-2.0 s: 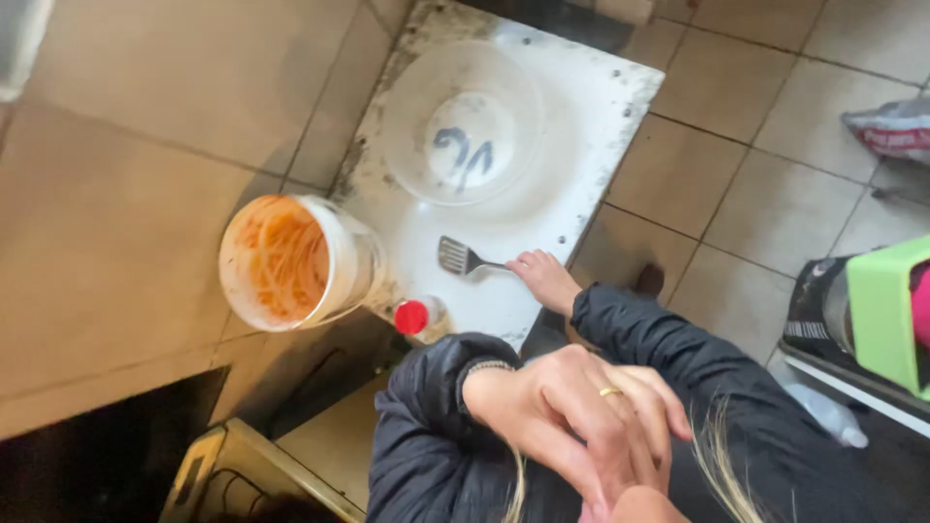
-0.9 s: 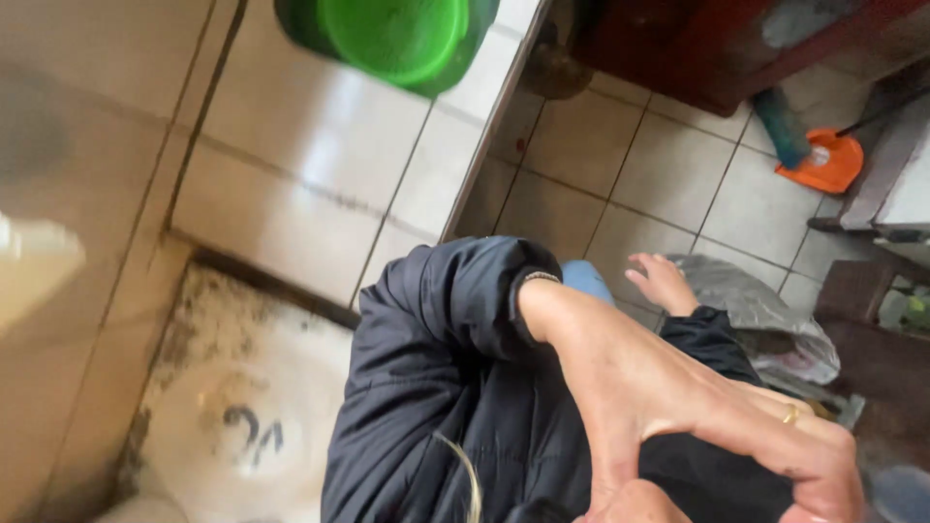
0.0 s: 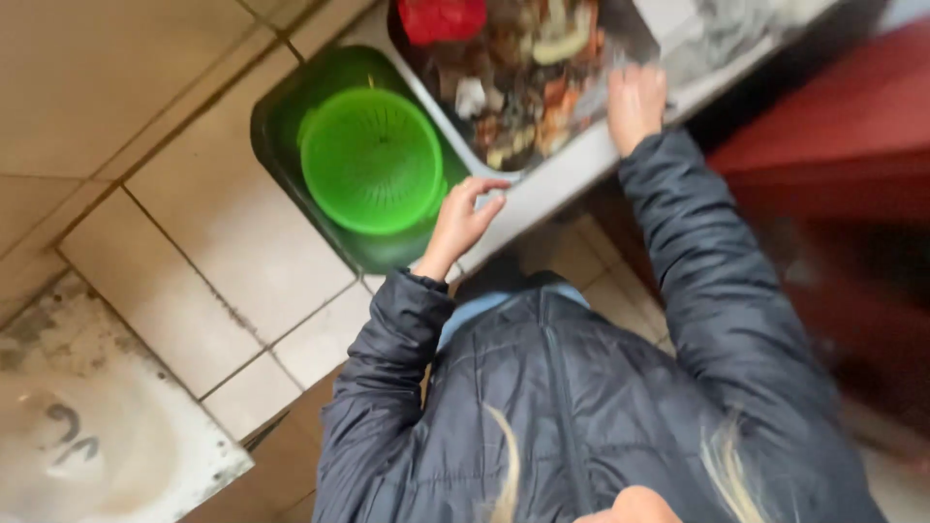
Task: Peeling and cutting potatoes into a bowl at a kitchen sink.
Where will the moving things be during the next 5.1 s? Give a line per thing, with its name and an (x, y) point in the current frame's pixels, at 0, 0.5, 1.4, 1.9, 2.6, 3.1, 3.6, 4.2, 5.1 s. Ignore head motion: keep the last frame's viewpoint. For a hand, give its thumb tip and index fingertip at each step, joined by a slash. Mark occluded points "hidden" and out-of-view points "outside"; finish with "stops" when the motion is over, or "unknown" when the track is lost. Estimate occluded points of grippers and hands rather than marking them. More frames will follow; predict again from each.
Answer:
green plastic colander: (372, 160) (372, 160) (364, 163) outside (617, 46) stops
small kitchen knife: hidden (594, 16) outside hidden hidden hidden hidden hidden hidden
grey dishcloth: (719, 36) (719, 36) (719, 36) outside outside (344, 150) (429, 245) (418, 201) (387, 188)
left hand: (504, 196)/(507, 180) (486, 130)/(468, 116) (359, 234)/(348, 227) (548, 31)/(529, 26) (543, 117)/(545, 99) (433, 330)/(433, 318) (420, 336)/(419, 325) (415, 337)/(414, 326) (427, 331)/(426, 320)
right hand: (613, 89)/(618, 82) (609, 42)/(616, 24) outside outside outside (334, 181)/(329, 159) (419, 247)/(400, 247) (418, 203)/(402, 198) (388, 186)/(365, 188)

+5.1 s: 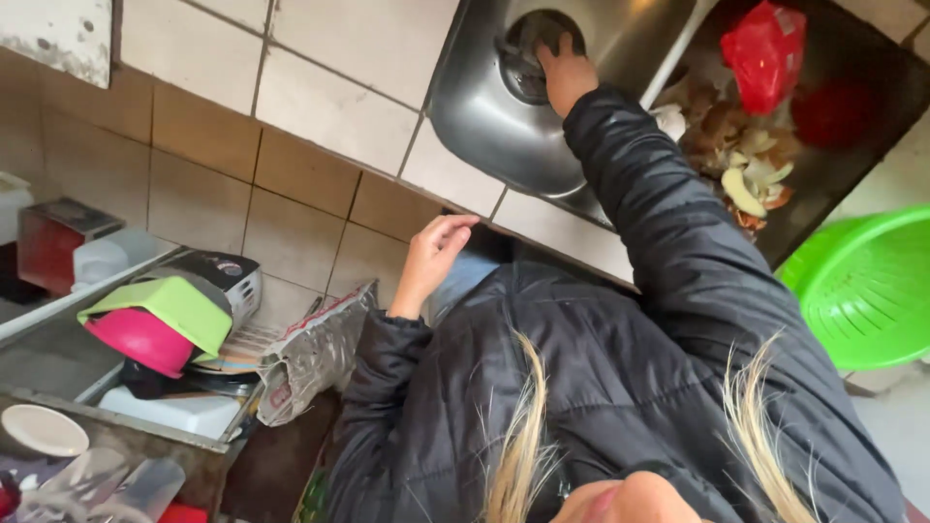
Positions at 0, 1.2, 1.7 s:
left hand: (467, 237)/(474, 226) (591, 208)/(600, 189) (266, 59)/(224, 40)

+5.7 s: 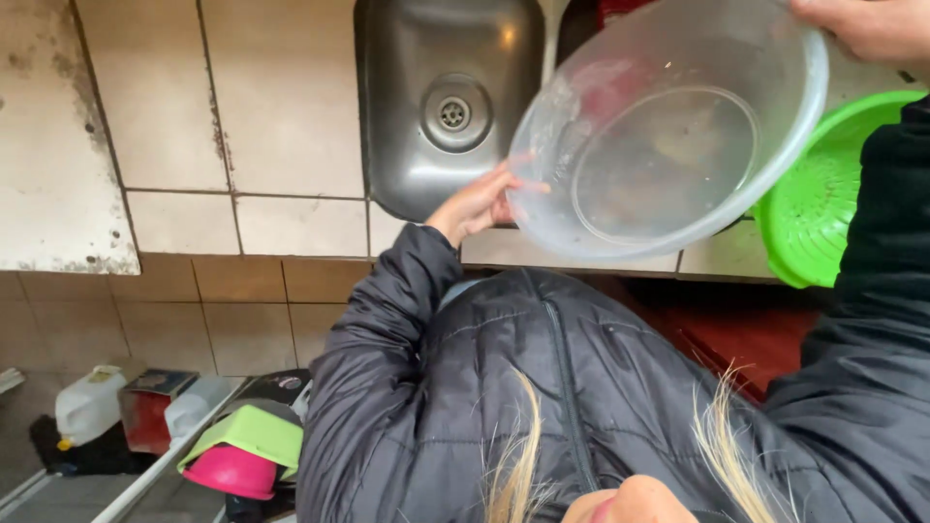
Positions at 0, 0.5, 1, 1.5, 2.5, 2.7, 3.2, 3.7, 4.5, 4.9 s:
clear plastic bowl: (666, 134) (590, 121) (273, 67) (256, 95) stops
small kitchen knife: hidden hidden hidden (701, 193) (695, 182) (690, 171) (694, 165) (639, 171) (682, 155) (651, 158)
large potato: (585, 203) (585, 203) (585, 203) (585, 203) (632, 201) (640, 199) (663, 190) (633, 177) (641, 174) (639, 172)
left hand: (514, 177)/(530, 153) (480, 195)/(507, 184) (256, 185)/(230, 158) (505, 206)/(504, 189) (617, 212)/(622, 177) (625, 207)/(639, 167) (644, 201)/(645, 153) (604, 163)/(618, 143) (622, 152)/(643, 150) (620, 154)/(637, 150)

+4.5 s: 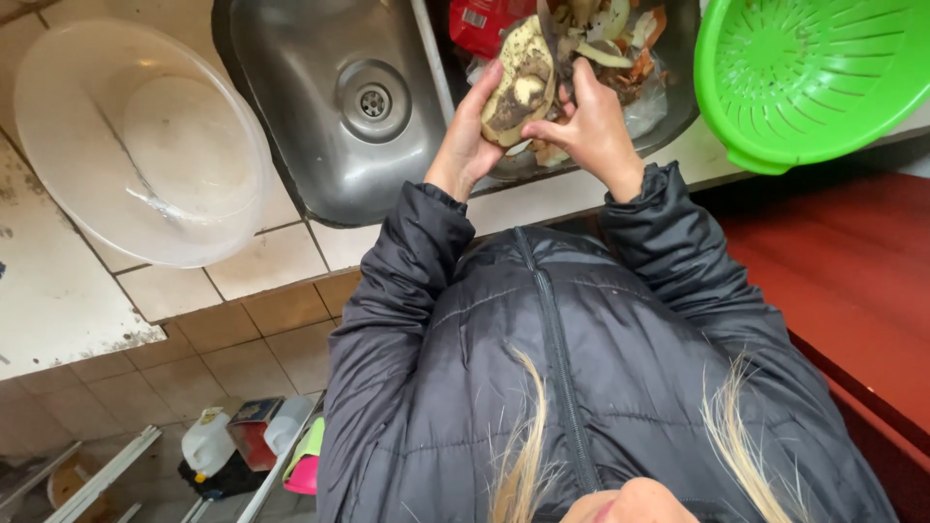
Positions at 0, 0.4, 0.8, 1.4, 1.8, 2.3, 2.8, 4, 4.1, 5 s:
small kitchen knife: (552, 44) (527, 59) (523, 60) (544, 48) (514, 71) (538, 75) (567, 88) (567, 31) (562, 29) (541, 45)
large potato: (520, 81) (521, 79) (518, 66) (520, 76) (519, 71) (501, 63) (515, 72) (531, 89) stops
left hand: (493, 65)/(524, 54) (496, 68)/(522, 56) (487, 63)/(497, 40) (481, 69)/(499, 38) (483, 73)/(500, 45) (479, 61)/(486, 27) (504, 61)/(506, 46) (537, 115)/(506, 92) (538, 111)/(507, 91) (511, 74)/(518, 45)
right hand: (521, 129)/(567, 92) (525, 118)/(554, 108) (515, 114)/(548, 112) (515, 121)/(561, 91) (507, 135)/(552, 114) (537, 110)/(544, 118) (533, 105)/(578, 99) (545, 94)/(568, 75) (543, 90)/(566, 82) (515, 134)/(545, 106)

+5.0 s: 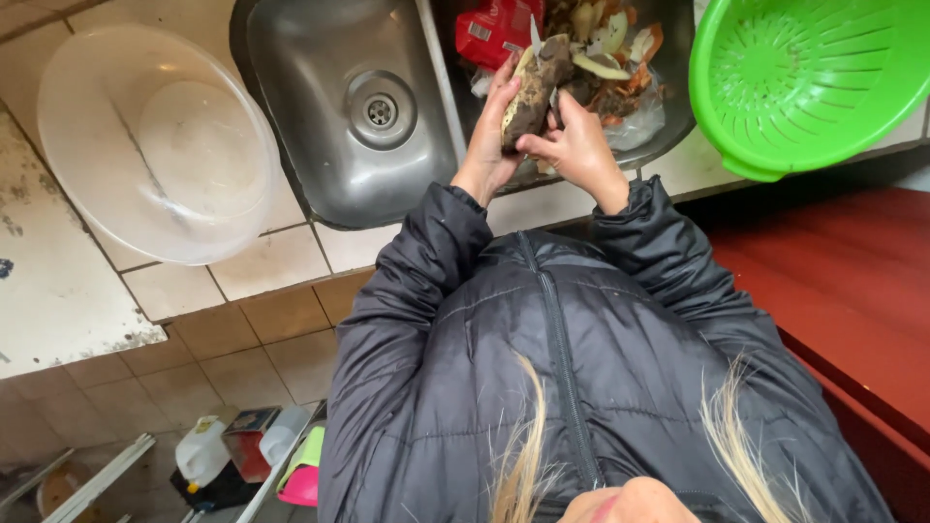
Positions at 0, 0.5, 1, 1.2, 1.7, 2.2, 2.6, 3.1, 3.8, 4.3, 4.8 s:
small kitchen knife: (541, 52) (528, 97) (519, 116) (521, 127) (539, 82) (527, 104) (552, 84) (558, 62) (529, 87) (535, 76) (521, 111)
large potato: (533, 92) (528, 96) (524, 96) (511, 99) (524, 122) (527, 104) (518, 96) (528, 123) (530, 105) (535, 87) (523, 83)
left hand: (512, 81)/(518, 54) (510, 84)/(513, 59) (514, 82)/(507, 64) (502, 82)/(493, 64) (518, 96)/(523, 70) (512, 83)/(511, 58) (493, 73)/(524, 67) (517, 97)/(550, 101) (515, 78)/(544, 77) (513, 65)/(534, 49) (497, 57)/(529, 55)
right hand: (516, 138)/(545, 111) (515, 139)/(539, 129) (515, 142)/(540, 136) (526, 140)/(542, 146) (522, 153)/(552, 120) (512, 156)/(540, 135) (549, 123)/(559, 136) (536, 141)/(575, 102) (530, 139)/(566, 131) (519, 152)/(563, 125) (530, 130)/(549, 133)

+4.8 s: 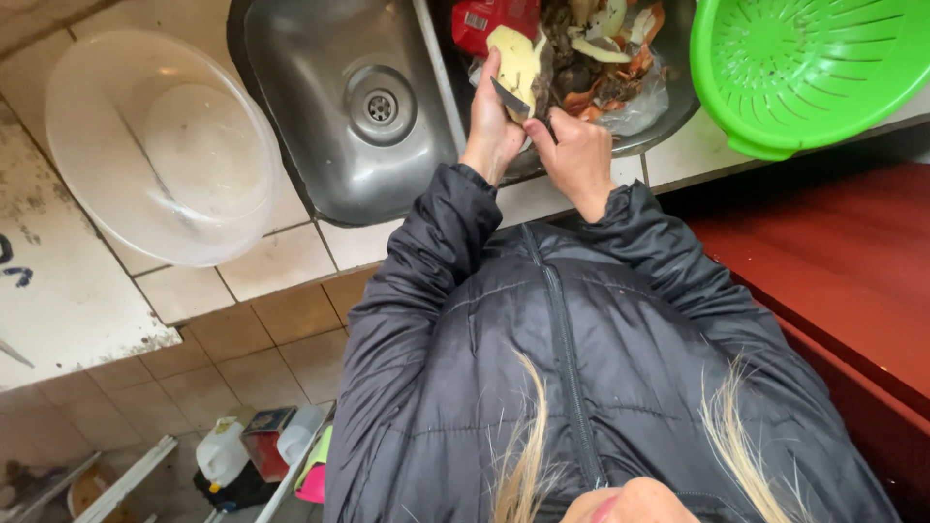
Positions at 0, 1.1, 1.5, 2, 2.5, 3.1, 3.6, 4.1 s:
small kitchen knife: (516, 103) (524, 65) (519, 80) (517, 97) (550, 57) (527, 68) (519, 106) (526, 69)
large potato: (517, 76) (518, 107) (522, 88) (522, 82) (521, 87) (524, 90) (512, 90) (519, 100)
left hand: (490, 51)/(523, 46) (501, 73)/(539, 80) (502, 61)/(536, 63) (496, 55)/(525, 49) (501, 58)/(524, 46) (506, 61)/(521, 43) (494, 61)/(507, 52) (502, 71)/(519, 56)
right hand: (525, 122)/(545, 124) (520, 129)/(547, 104) (506, 160)/(539, 112) (515, 132)/(550, 110) (543, 110)/(559, 95) (519, 133)/(549, 108) (527, 129)/(551, 140) (512, 149)/(551, 127)

